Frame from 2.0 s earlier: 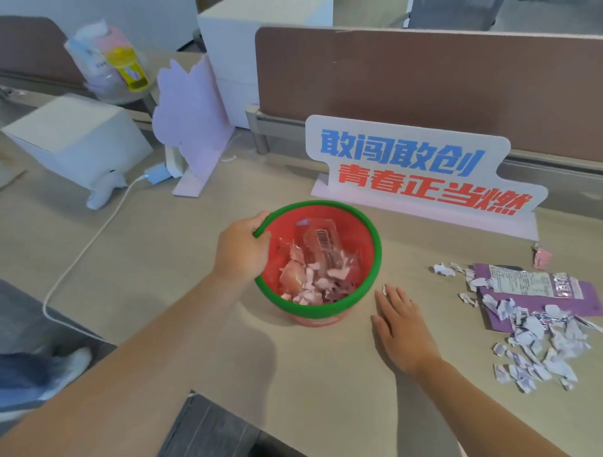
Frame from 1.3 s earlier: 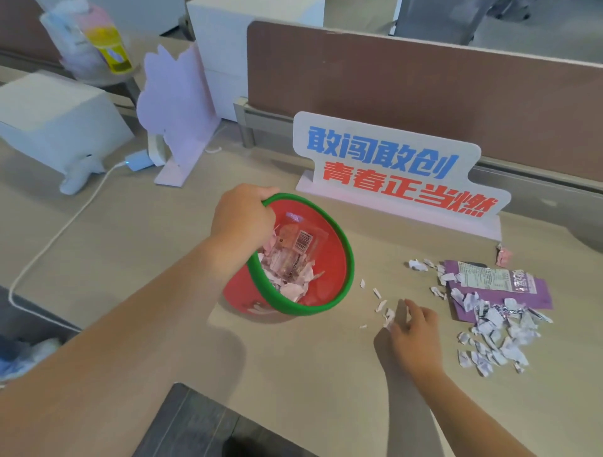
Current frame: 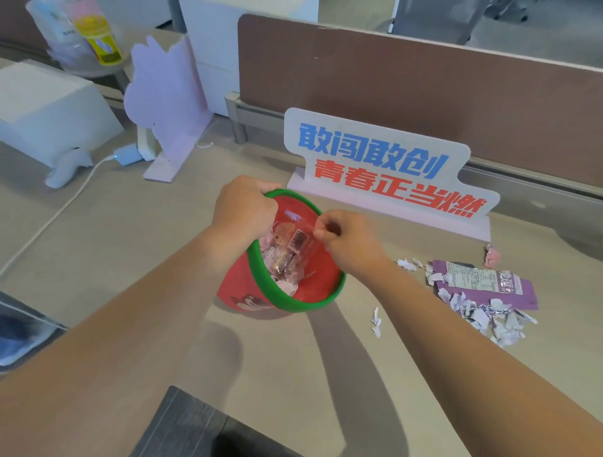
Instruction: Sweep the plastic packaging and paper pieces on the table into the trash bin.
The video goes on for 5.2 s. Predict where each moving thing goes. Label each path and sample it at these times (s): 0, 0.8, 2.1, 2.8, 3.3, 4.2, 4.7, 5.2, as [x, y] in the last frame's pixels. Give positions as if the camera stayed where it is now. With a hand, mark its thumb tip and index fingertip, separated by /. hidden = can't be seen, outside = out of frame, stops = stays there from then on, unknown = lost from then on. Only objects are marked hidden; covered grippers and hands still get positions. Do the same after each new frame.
red bin with green rim: [285, 253] [290, 253] [343, 271] [343, 253] [340, 252] [91, 235] [82, 230] [214, 233]
small bunch of white paper bits: [376, 322] [376, 322] [390, 291] hidden hidden hidden hidden hidden
crumpled white paper scrap: [407, 265] [407, 265] [407, 265] [397, 270] [368, 229] hidden hidden hidden
small white paper strip: hidden hidden [190, 249] [190, 249] [190, 249] [190, 249] [195, 252] [253, 228]
left hand: [262, 205]/[286, 186] [269, 203]/[293, 187] [349, 213]/[363, 195] [327, 201]/[341, 184] [325, 197]/[339, 182] [80, 188]/[107, 172] [84, 184]/[112, 177] [205, 182]/[228, 170]
right hand: [320, 230]/[313, 235] [383, 251]/[373, 241] [379, 284]/[369, 287] [401, 278]/[395, 270] [368, 229]/[357, 223] [203, 257]/[209, 246] [197, 254]/[192, 258] [249, 230]/[245, 223]

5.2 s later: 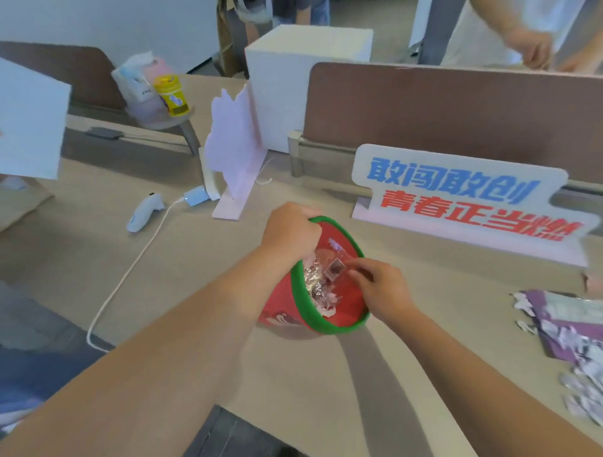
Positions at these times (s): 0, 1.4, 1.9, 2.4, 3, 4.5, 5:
red bin with green rim: [318, 277] [528, 312] [516, 307] [505, 304] [531, 315] [474, 302] [480, 318]
purple plastic packaging: [568, 320] [591, 350] [536, 328] [478, 305] [476, 321] [429, 312] [440, 332]
small pink wrapper: [594, 285] [594, 285] [594, 285] [594, 285] [594, 285] hidden [553, 372]
pile of torn white paper pieces: [582, 367] outside outside outside outside outside [577, 396]
left hand: [309, 227]/[327, 214] [523, 247]/[524, 227] [512, 243]/[517, 224] [496, 242]/[505, 223] [538, 248]/[540, 231] [492, 245]/[495, 230] [519, 267]/[525, 254]
right hand: [349, 272]/[341, 265] [586, 355]/[582, 345] unknown

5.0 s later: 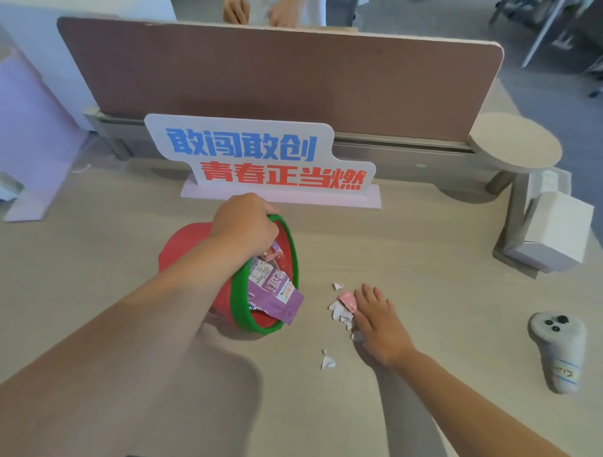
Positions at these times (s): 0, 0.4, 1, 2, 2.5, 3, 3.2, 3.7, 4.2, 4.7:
red bin with green rim: [240, 273] [235, 272] [235, 266] [212, 265] [225, 262] [228, 267] [223, 265] [219, 257] [214, 252] [223, 265]
purple plastic packaging: [273, 290] [263, 289] [258, 280] [229, 282] [255, 279] [259, 284] [255, 283] [254, 273] [249, 265] [243, 270]
small pink wrapper: [348, 301] [349, 307] [320, 286] hidden hidden hidden hidden hidden hidden [199, 273]
pile of torn white paper pieces: [345, 317] [354, 318] [329, 295] [207, 266] [221, 265] [226, 270] [225, 269] [217, 261] [213, 254] [206, 271]
triangular white paper scrap: [327, 361] [327, 361] [327, 361] [327, 361] [327, 361] [332, 313] [278, 267] hidden hidden hidden
tiny white paper scrap: [338, 285] [338, 285] [338, 285] [338, 285] [338, 285] [338, 285] [338, 285] [338, 285] [285, 232] hidden
left hand: [265, 219]/[280, 207] [254, 217]/[271, 203] [237, 209]/[254, 193] [214, 207]/[228, 188] [222, 205]/[236, 187] [228, 210]/[239, 191] [224, 207]/[234, 189] [212, 200]/[225, 182] [204, 197]/[217, 178] [175, 239]/[189, 206]
right hand: [360, 309]/[352, 307] [350, 326]/[368, 311] [319, 297]/[324, 287] [214, 242]/[217, 231] [348, 304]/[345, 307] [345, 316]/[334, 320] [286, 262]/[277, 264] [326, 250]/[324, 249] [289, 234]/[284, 232] [267, 264]/[270, 226]

